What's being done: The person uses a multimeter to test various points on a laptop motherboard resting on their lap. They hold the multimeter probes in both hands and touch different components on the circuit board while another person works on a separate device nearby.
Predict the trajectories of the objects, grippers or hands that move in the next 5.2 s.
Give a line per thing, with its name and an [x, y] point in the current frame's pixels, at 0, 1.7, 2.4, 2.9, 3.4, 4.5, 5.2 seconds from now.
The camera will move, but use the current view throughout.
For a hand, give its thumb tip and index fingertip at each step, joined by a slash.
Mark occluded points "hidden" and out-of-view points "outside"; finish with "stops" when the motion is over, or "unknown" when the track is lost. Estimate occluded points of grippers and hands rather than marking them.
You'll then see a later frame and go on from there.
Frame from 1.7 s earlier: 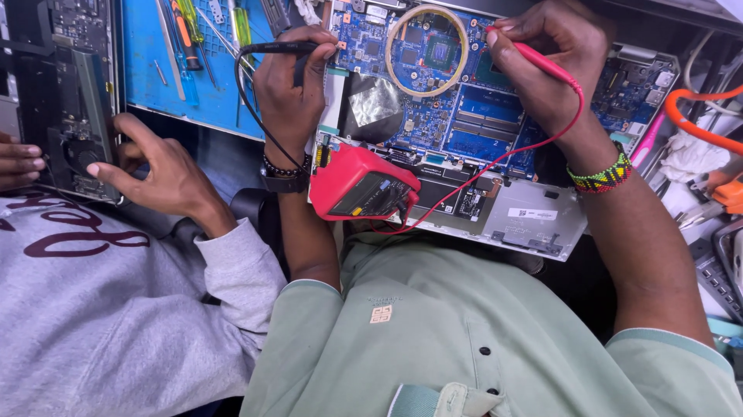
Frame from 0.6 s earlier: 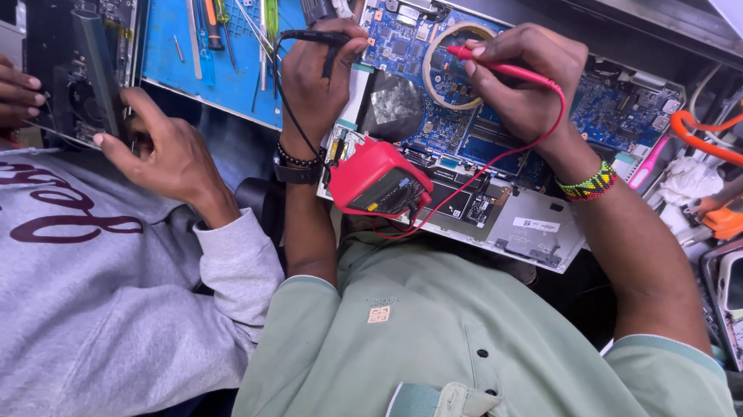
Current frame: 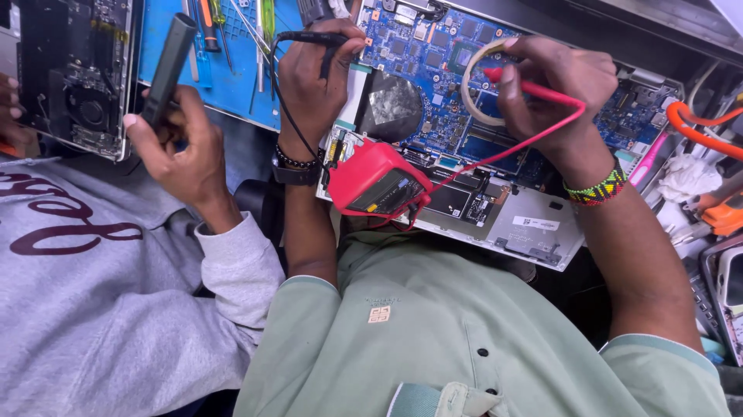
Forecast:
red multimeter probe: [534, 89] [486, 73] [479, 70] [478, 69] [478, 68] [479, 72] [428, 26]
left hand: [116, 128]/[135, 107] [275, 111]/[230, 123] [352, 36]/[353, 32] [353, 37]/[353, 34] [351, 36]/[352, 34] [350, 37]/[352, 36] [350, 43]/[345, 34]
right hand: [508, 60]/[508, 47] [455, 62]/[454, 56] [450, 57]/[448, 50] [448, 57]/[447, 48] [447, 58]/[449, 48] [452, 59]/[453, 51] [392, 18]/[405, 22]

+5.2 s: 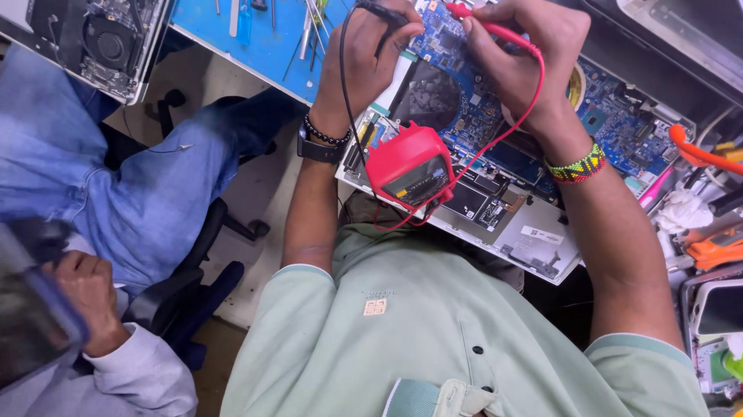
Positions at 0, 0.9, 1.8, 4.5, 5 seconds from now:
red multimeter probe: [497, 30] [492, 42] [491, 46] hidden [490, 38]

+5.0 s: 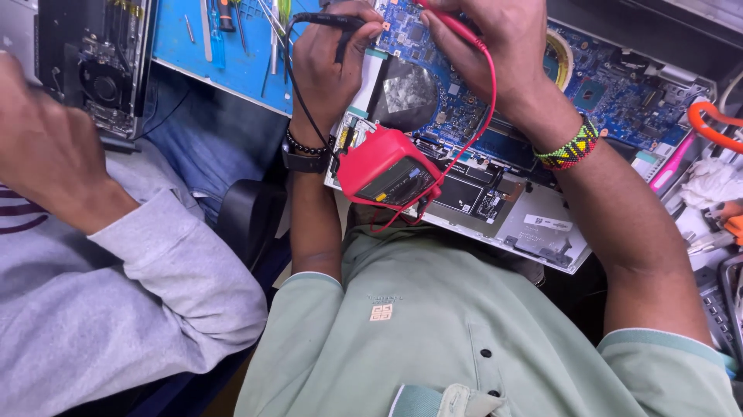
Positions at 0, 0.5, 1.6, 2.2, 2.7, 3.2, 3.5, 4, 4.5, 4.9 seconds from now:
red multimeter probe: [453, 24] [454, 25] [599, 108] [736, 189] outside [646, 292] [648, 210] [616, 216] stops
black multimeter probe: [330, 20] [330, 19] [332, 9] [334, 7] [332, 15] [325, 25] [329, 23] [345, 29] stops
left hand: [375, 22]/[376, 21] [376, 22]/[377, 22] [374, 18]/[375, 16] [379, 13]/[379, 12] [378, 18]/[377, 17] [369, 23]/[371, 24] [376, 25]/[376, 26] [389, 28]/[381, 29] stops
right hand: [427, 9]/[433, 5] [428, 9]/[434, 8] [566, 113]/[573, 61] [697, 190]/[680, 162] [476, 280]/[471, 264] [534, 250]/[535, 236] [606, 202]/[614, 202] [587, 196]/[605, 207] [580, 196]/[600, 203] [580, 194]/[599, 203]

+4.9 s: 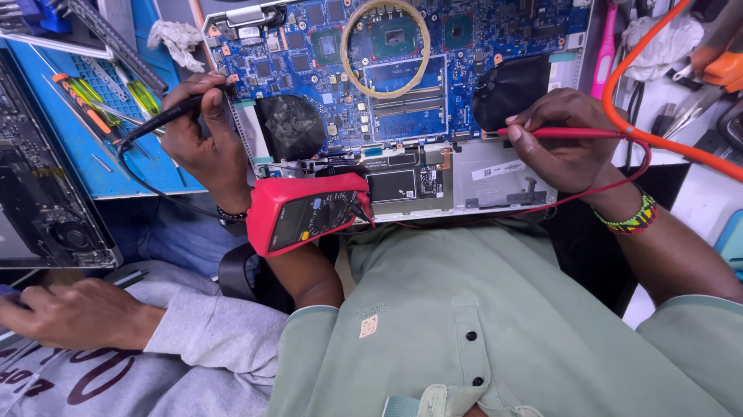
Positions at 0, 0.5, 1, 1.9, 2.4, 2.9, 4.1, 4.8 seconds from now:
red multimeter probe: [557, 133] [556, 134] [556, 132] [618, 103] [617, 101] stops
right hand: [510, 125]/[532, 126] [509, 125]/[530, 125] [506, 123]/[530, 125] [588, 67]/[589, 62] [587, 66]/[588, 61] [588, 66]/[582, 59] stops

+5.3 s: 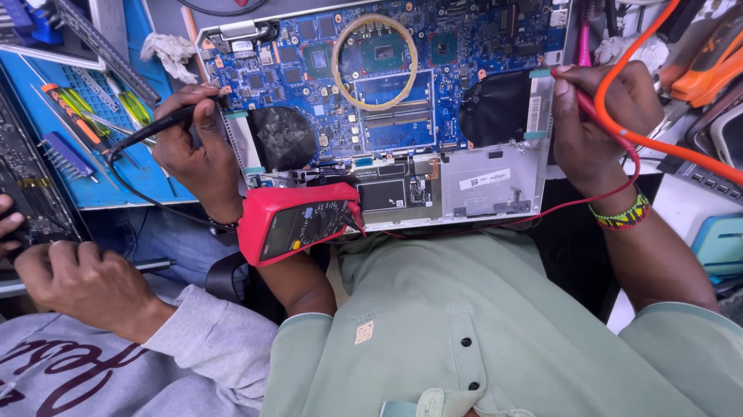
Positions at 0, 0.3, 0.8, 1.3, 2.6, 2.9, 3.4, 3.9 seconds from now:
red multimeter probe: [590, 109] [591, 117] [532, 131] [522, 141] [613, 195] [610, 181] [624, 179] [613, 177]
pink toothbrush with yellow tape: [584, 44] [584, 44] [584, 44] [584, 44] [584, 44] [582, 105] [581, 102] [576, 92]
right hand: [565, 77]/[560, 70] [556, 88]/[560, 79] [496, 111]/[509, 100] [493, 110]/[496, 105] [573, 169]/[579, 168] [586, 157]/[584, 156] [583, 155]/[585, 152] [551, 160]/[581, 146]

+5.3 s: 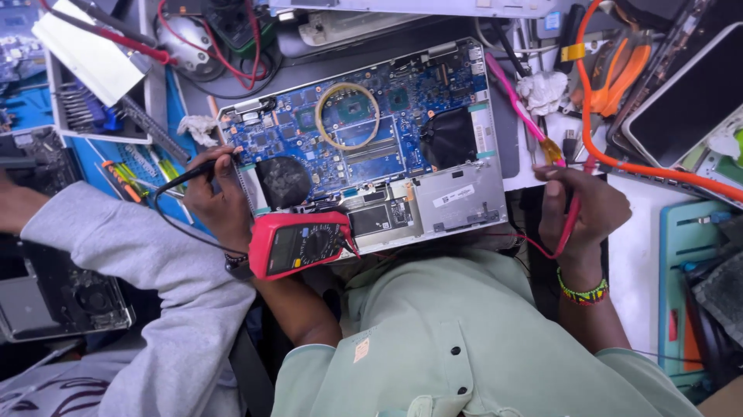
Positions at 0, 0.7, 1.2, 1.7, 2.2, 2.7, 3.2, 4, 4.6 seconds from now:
red multimeter probe: [574, 208] [490, 89] [497, 97] [489, 99] [487, 99] [491, 98] [486, 98] [485, 133] [484, 129]
right hand: [553, 176]/[548, 172] [457, 80]/[469, 76] [468, 79]/[476, 83] [465, 82]/[475, 87] [462, 78]/[474, 85] [464, 77]/[476, 85] [461, 80]/[470, 85] [450, 117]/[466, 122] [456, 115]/[472, 122]

